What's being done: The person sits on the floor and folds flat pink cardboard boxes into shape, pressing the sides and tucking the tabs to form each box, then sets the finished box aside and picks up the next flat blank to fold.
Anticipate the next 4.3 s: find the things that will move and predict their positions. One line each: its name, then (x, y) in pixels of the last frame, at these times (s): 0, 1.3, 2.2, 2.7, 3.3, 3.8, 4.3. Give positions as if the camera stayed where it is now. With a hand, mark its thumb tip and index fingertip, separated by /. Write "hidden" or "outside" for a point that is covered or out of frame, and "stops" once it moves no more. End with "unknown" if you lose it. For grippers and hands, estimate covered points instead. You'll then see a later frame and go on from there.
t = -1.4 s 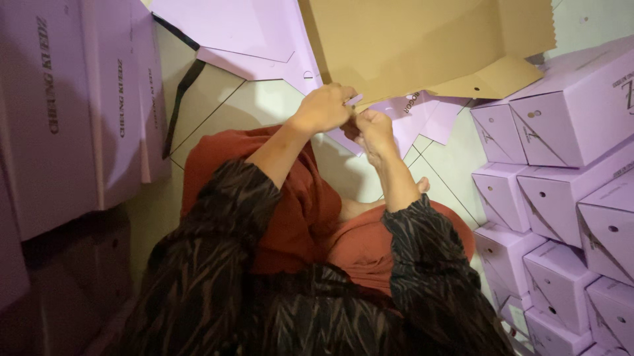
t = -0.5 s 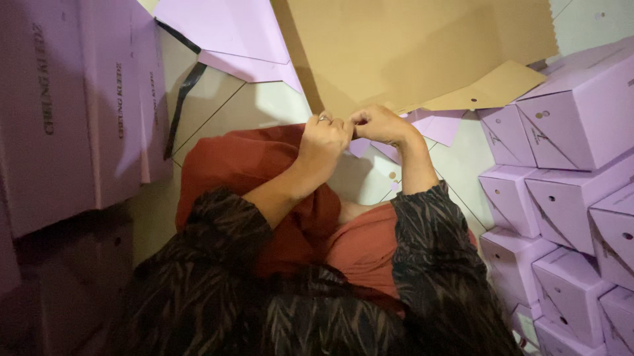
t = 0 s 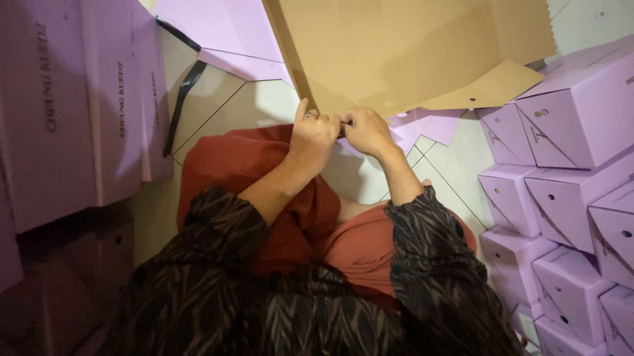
pink cardboard box with brown interior: (406, 54) (397, 48) (394, 44) (398, 44) (402, 45) (389, 49) (382, 50)
left hand: (332, 125)/(330, 125) (312, 115)/(316, 111) (335, 125)/(350, 116) (323, 117)/(341, 103) (338, 114)/(348, 105) (361, 101)/(359, 99) (370, 97)/(364, 101)
right hand: (344, 125)/(343, 124) (410, 92)/(412, 72) (411, 79)/(401, 82) (407, 78)/(397, 86) (385, 96)/(394, 91) (373, 107)/(383, 106) (376, 103)/(380, 101)

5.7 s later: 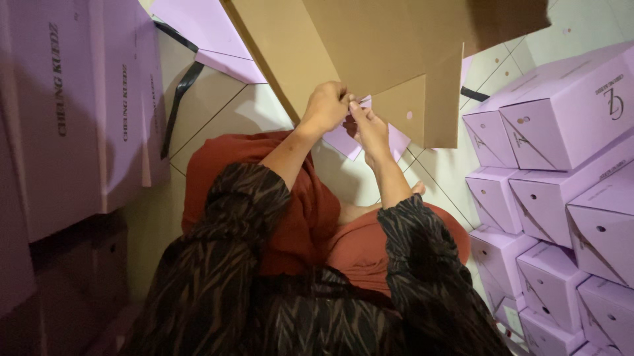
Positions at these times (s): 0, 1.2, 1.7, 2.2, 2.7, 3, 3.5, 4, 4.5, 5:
pink cardboard box with brown interior: (371, 54) (370, 61) (355, 64) (356, 63) (353, 65) (349, 64) (342, 60) stops
left hand: (354, 92)/(350, 96) (355, 101)/(349, 102) (350, 108)/(347, 109) (346, 109)/(348, 108) (347, 111)/(350, 107) (348, 107)/(349, 111) (344, 115)/(340, 113) (343, 117)/(337, 113) (343, 113)/(341, 114) (342, 107)/(335, 110)
right hand: (353, 101)/(350, 114) (353, 121)/(355, 126) (350, 125)/(348, 126) (349, 125)/(346, 125) (347, 124)/(346, 124) (346, 122)/(348, 126) (351, 109)/(346, 118) (347, 111)/(344, 120) (346, 111)/(342, 120) (343, 110)/(337, 118)

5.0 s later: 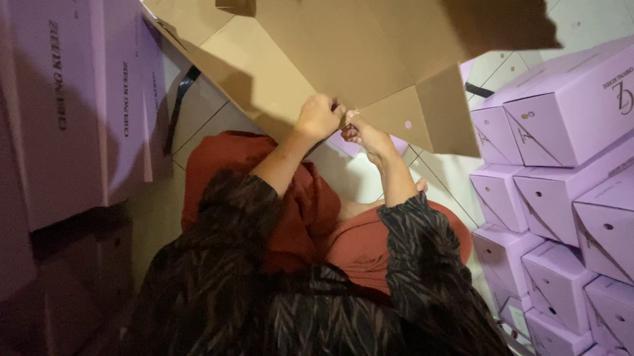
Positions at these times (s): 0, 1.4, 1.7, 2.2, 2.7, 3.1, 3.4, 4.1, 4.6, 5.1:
pink cardboard box with brown interior: (345, 57) (350, 49) (380, 45) (418, 53) (419, 39) (419, 40) (430, 47) (398, 54) (405, 55) (390, 39)
left hand: (346, 105)/(339, 108) (349, 116)/(348, 113) (358, 88)/(357, 69) (274, 34)/(202, 35) (275, 26)/(278, 25) (328, 55)/(322, 50) (349, 104)/(360, 71) (374, 142)/(377, 66) (384, 152)/(370, 127) (380, 126)/(372, 119)
right hand: (346, 108)/(341, 116) (360, 100)/(345, 111) (388, 95)/(375, 101) (459, 97)/(443, 103) (463, 77)/(451, 76) (373, 93)/(388, 75) (408, 82)/(413, 94) (463, 83)/(445, 108) (473, 92)/(449, 112) (415, 105)/(402, 109)

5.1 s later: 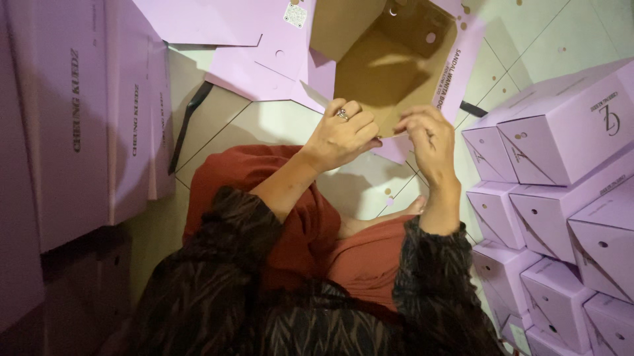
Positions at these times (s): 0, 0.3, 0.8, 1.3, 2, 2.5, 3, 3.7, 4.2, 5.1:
pink cardboard box with brown interior: (386, 61) (388, 63) (401, 71) (418, 69) (410, 73) (408, 74) (419, 77) (436, 98) (422, 97) (392, 85)
left hand: (378, 144)/(370, 137) (382, 146)/(383, 137) (337, 89)/(316, 35) (357, 107)/(349, 82) (340, 119)/(343, 56) (349, 98)/(347, 58) (371, 117)/(363, 70) (358, 131)/(353, 118) (377, 145)/(355, 96) (332, 92)/(340, 95)
right hand: (412, 124)/(399, 127) (381, 153)/(396, 139) (401, 151)/(418, 138) (407, 128)/(422, 126) (388, 147)/(404, 144) (376, 158)/(389, 152) (365, 145)/(380, 127) (370, 134)/(374, 122) (368, 134)/(369, 126) (361, 133)/(359, 130)

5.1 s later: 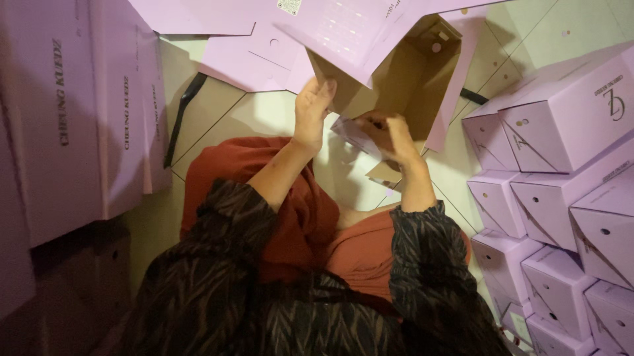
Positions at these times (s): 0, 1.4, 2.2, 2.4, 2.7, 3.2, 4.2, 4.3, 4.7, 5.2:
pink cardboard box with brown interior: (391, 74) (406, 75) (407, 76) (412, 79) (419, 82) (407, 79) (403, 79) (406, 80) (388, 65) (323, 66)
left hand: (330, 82)/(339, 85) (344, 84)/(344, 43) (348, 98)/(346, 68) (370, 122)/(357, 90) (371, 122)/(365, 98) (371, 131)/(360, 112) (362, 123)/(362, 108) (356, 120)/(365, 106) (365, 126)/(381, 107) (341, 118)/(341, 121)
right hand: (361, 124)/(359, 121) (345, 130)/(344, 124) (369, 108)/(367, 112) (384, 103)/(381, 107) (390, 107)/(385, 112) (381, 109)/(378, 116) (381, 130)/(379, 114) (384, 125)/(384, 108) (389, 122)/(374, 112) (363, 119)/(360, 125)

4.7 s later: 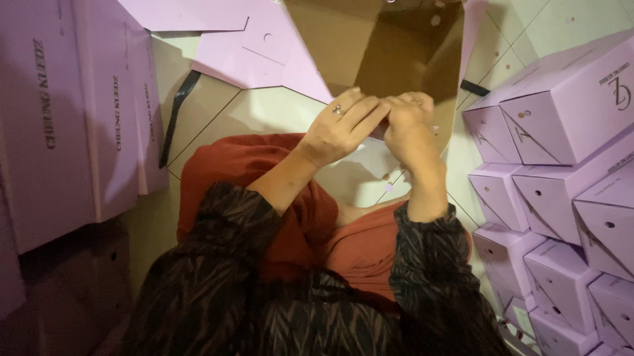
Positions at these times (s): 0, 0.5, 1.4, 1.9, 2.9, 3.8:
pink cardboard box with brown interior: (386, 57) (321, 61) (285, 74) (284, 76) (284, 80) (275, 77)
left hand: (364, 121)/(379, 101) (341, 112)/(341, 116) (350, 119)/(359, 114) (347, 119)/(357, 116) (352, 121)/(360, 114) (354, 110)/(354, 106)
right hand: (389, 116)/(374, 106) (363, 114)/(359, 119) (352, 123)/(368, 122) (353, 123)/(364, 124) (355, 122)/(363, 124) (355, 125)/(358, 125)

